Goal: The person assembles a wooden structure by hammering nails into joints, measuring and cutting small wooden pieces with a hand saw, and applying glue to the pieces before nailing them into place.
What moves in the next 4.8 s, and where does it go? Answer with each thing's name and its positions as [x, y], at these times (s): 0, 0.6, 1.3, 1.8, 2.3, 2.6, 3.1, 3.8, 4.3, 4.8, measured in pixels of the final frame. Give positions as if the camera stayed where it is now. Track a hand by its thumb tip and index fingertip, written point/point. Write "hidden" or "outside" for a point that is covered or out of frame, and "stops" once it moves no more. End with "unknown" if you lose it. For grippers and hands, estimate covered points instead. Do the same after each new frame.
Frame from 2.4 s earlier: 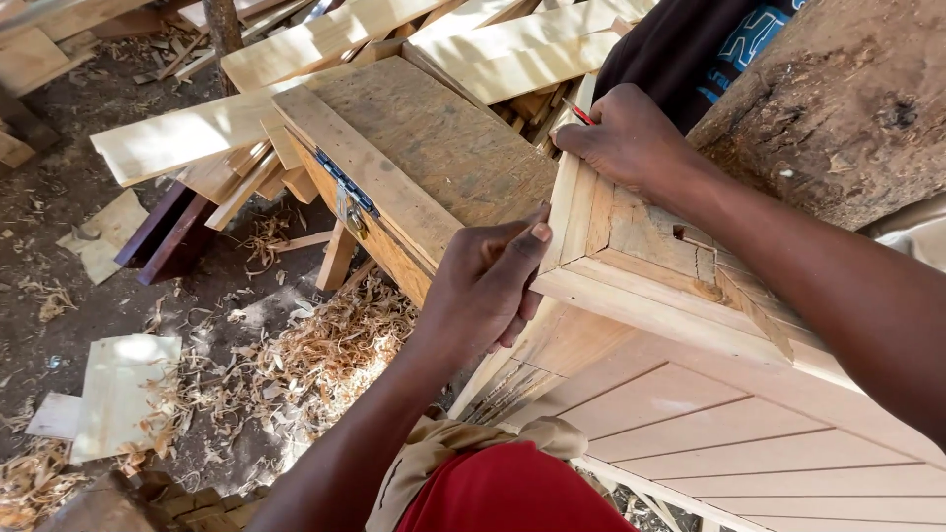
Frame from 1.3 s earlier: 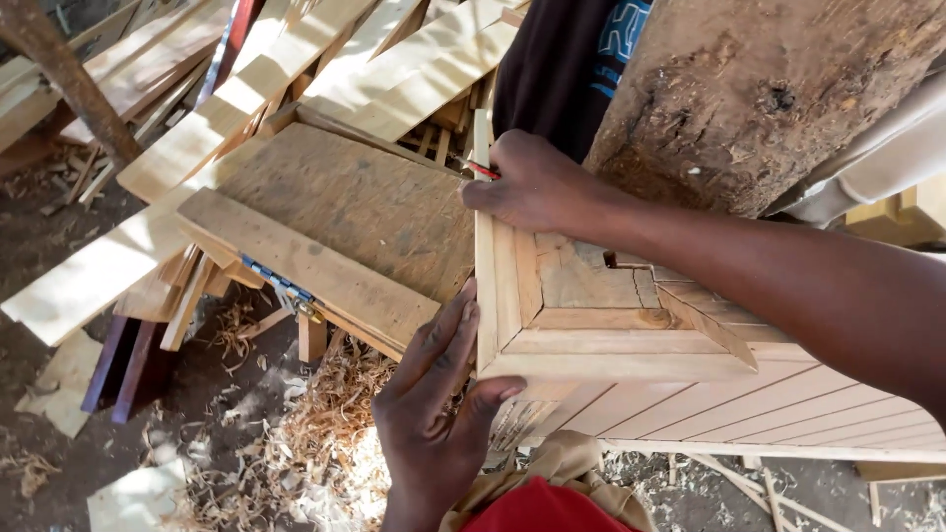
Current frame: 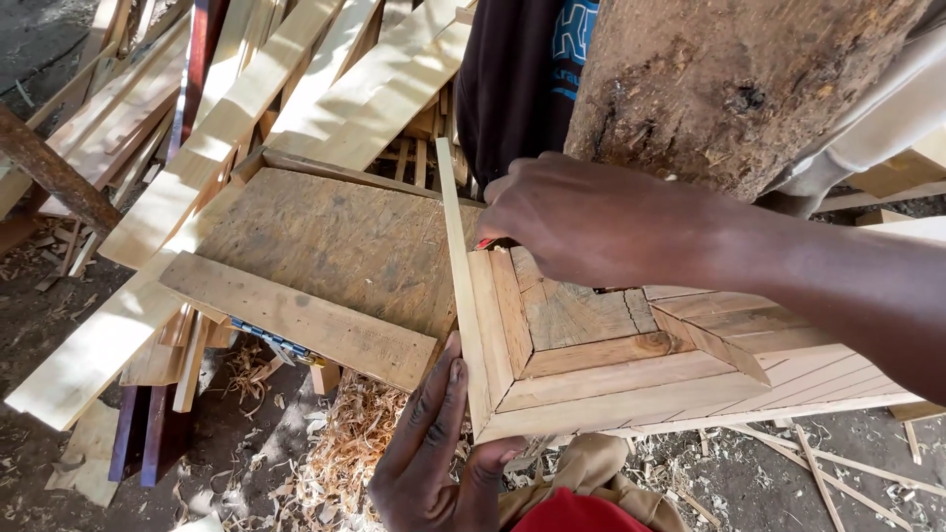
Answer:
thin pale wooden strip: [463, 288] [455, 294] outside outside outside outside outside outside outside outside
red pencil: [486, 242] [616, 253] outside outside outside outside outside stops
left hand: [514, 440]/[463, 368] [474, 379]/[465, 375] outside outside outside outside outside outside outside outside
right hand: [540, 221]/[489, 247] [708, 305]/[600, 268] outside outside outside outside outside outside outside outside

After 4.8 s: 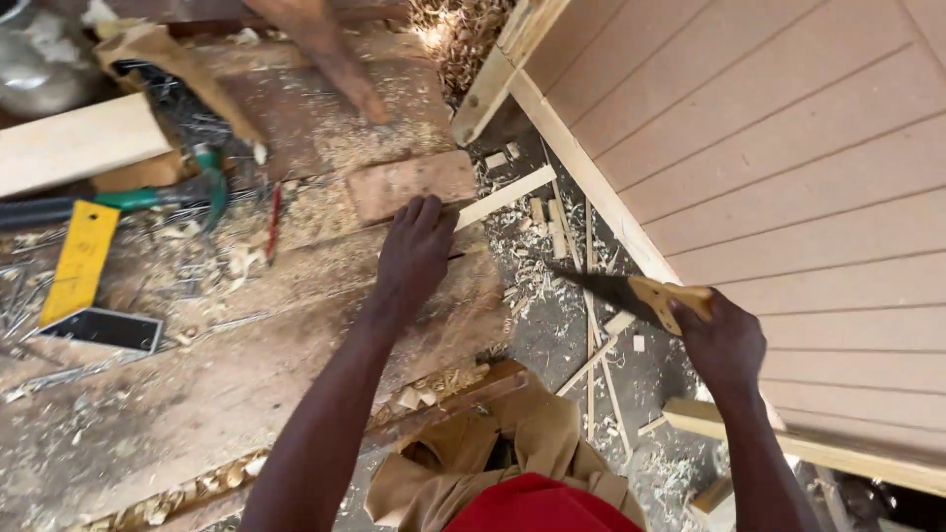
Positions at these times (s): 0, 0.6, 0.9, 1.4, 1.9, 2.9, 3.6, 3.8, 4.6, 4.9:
thin pale wooden strip: [488, 205] [519, 203] [528, 203] [522, 200] [521, 210] [516, 206] [518, 210] [514, 205] stops
hand saw with light wooden handle: [628, 294] [569, 295] [547, 327] [550, 310] [545, 312] [557, 337] [547, 306] [559, 338] [530, 275] [549, 354]
left hand: [452, 232]/[450, 223] [481, 223]/[491, 205] [481, 223]/[493, 207] [469, 222]/[494, 208] [496, 233]/[465, 173] [493, 231]/[463, 170] [494, 232]/[465, 175] [488, 225]/[460, 172] stops
right hand: [672, 304]/[688, 291] [642, 431]/[638, 397] [622, 463]/[610, 422] [613, 416]/[605, 384] [603, 422]/[598, 393] [620, 454]/[608, 448] [590, 424]/[597, 401] [626, 459]/[616, 453] [586, 386]/[577, 365] [616, 516]/[613, 475]

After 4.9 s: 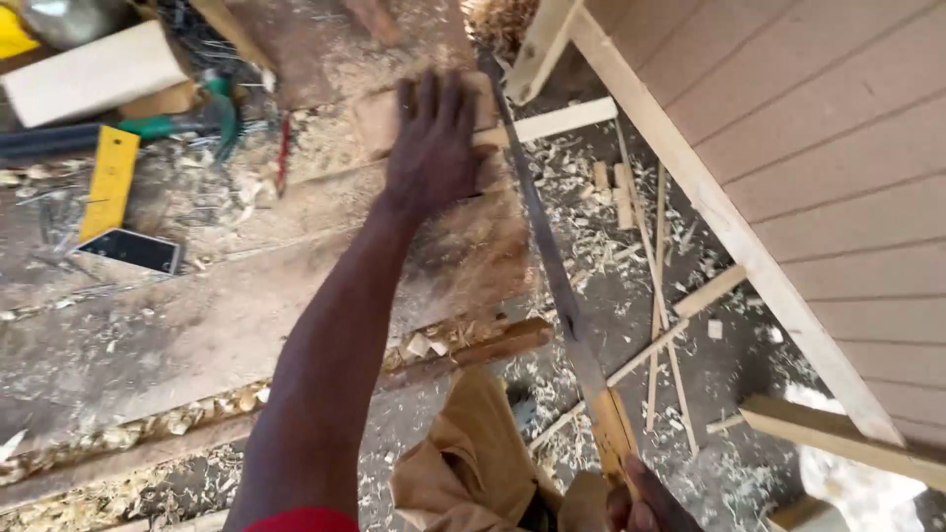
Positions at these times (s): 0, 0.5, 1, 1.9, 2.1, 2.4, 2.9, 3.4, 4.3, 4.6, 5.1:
thin pale wooden strip: [529, 129] [529, 134] [541, 138] [532, 121] [538, 107] [544, 123] [533, 133] [539, 130] [529, 116] [544, 124] [507, 143]
hand saw with light wooden handle: [565, 303] hidden hidden [582, 289] [635, 182] [664, 187] [573, 216] [648, 175] [560, 212] hidden [800, 411]
left hand: [501, 147]/[473, 85] [496, 148]/[469, 86] [505, 148]/[479, 85] [499, 144]/[472, 79] [492, 149]/[484, 91] [500, 142]/[476, 84] [505, 145]/[478, 90] [491, 157]/[474, 95] [498, 137]/[475, 81] [503, 153]/[485, 93] [521, 146]/[526, 100]

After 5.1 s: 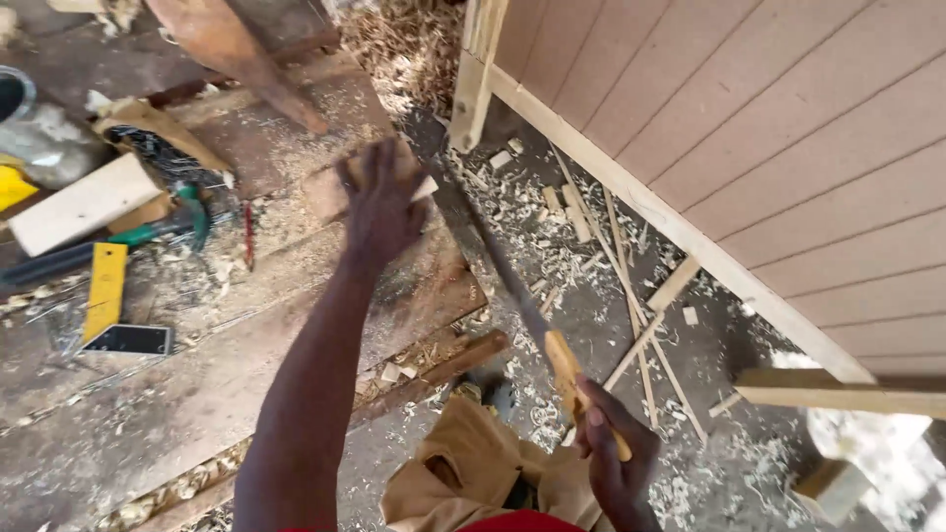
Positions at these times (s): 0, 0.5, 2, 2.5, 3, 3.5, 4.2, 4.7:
thin pale wooden strip: [423, 189] [390, 332] [93, 465] stops
hand saw with light wooden handle: [529, 310] [518, 488] outside stops
green and black claw hammer: [126, 239] [126, 239] [93, 249] [66, 339] [19, 500] [88, 488] [143, 505] outside
left hand: [427, 189]/[423, 153] [351, 299]/[391, 296] [40, 396]/[37, 386] [19, 416]/[17, 418] outside outside outside outside
right hand: [595, 413]/[581, 379] [603, 473]/[585, 423] [98, 263]/[84, 249] [126, 179]/[130, 191] outside outside outside outside

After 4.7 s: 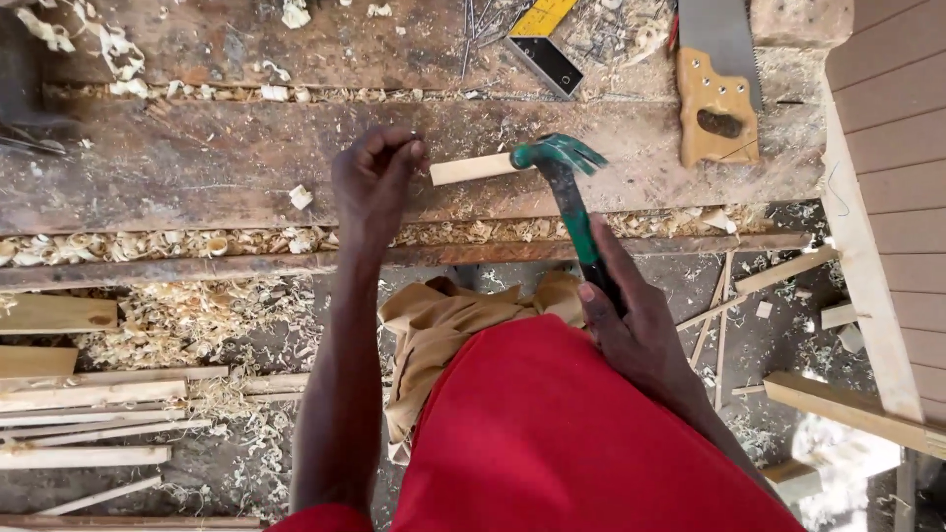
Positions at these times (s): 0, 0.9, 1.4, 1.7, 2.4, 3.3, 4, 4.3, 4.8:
thin pale wooden strip: [477, 167] [481, 165] [481, 161] [485, 163] [493, 155] [495, 162] [534, 158] [536, 162] [543, 157]
green and black claw hammer: [573, 219] [490, 195] [483, 189] [478, 187] [511, 186] [645, 212] [621, 195] [615, 184] [619, 184]
left hand: [416, 149]/[420, 141] [442, 156]/[448, 152] [440, 155]/[449, 153] [439, 159]/[451, 158] [440, 161]/[451, 168] [467, 68]/[488, 57] [527, 145]/[531, 142] [535, 146]/[538, 139] [536, 147]/[540, 145]
right hand: [594, 286]/[599, 220] [538, 270]/[526, 210] [533, 262]/[523, 204] [531, 260]/[515, 201] [544, 259]/[530, 203] [633, 277]/[636, 228] [621, 270]/[623, 217] [610, 265]/[613, 210] [607, 261]/[613, 209]

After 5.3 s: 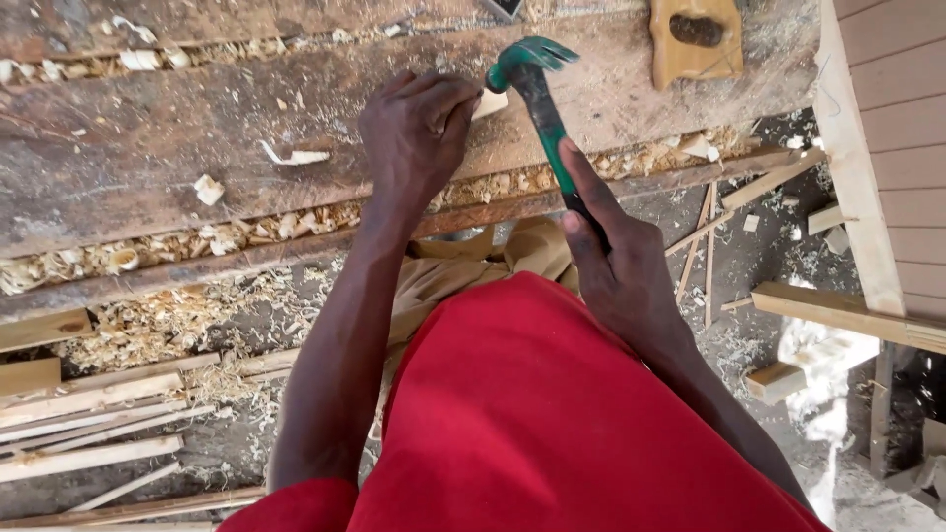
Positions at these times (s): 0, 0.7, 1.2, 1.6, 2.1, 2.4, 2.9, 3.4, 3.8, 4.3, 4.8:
thin pale wooden strip: [486, 105] [488, 101] [273, 119] [242, 153] [237, 145] [242, 143] [185, 148] [268, 114] [265, 113] [242, 98] [243, 103]
green and black claw hammer: [551, 137] [530, 153] [412, 158] stops
wooden glue applicator stick: hidden hidden outside outside outside outside outside [197, 75] [201, 70] [301, 115] [376, 173]
left hand: [471, 87]/[477, 82] [463, 95]/[471, 100] [272, 144]/[259, 125] [203, 160]/[216, 142] [208, 158]/[217, 142] [208, 160]/[233, 153] [121, 166]/[129, 136] [215, 138]/[201, 101] [216, 130]/[196, 98] [193, 120]/[169, 84] [189, 103]/[176, 60]
right hand: [568, 215]/[568, 147] [560, 216]/[554, 147] [413, 66]/[397, 22] outside outside outside outside [313, 81]/[296, 70] [352, 81]/[302, 48] [446, 129]/[403, 103] [494, 168]/[469, 149]

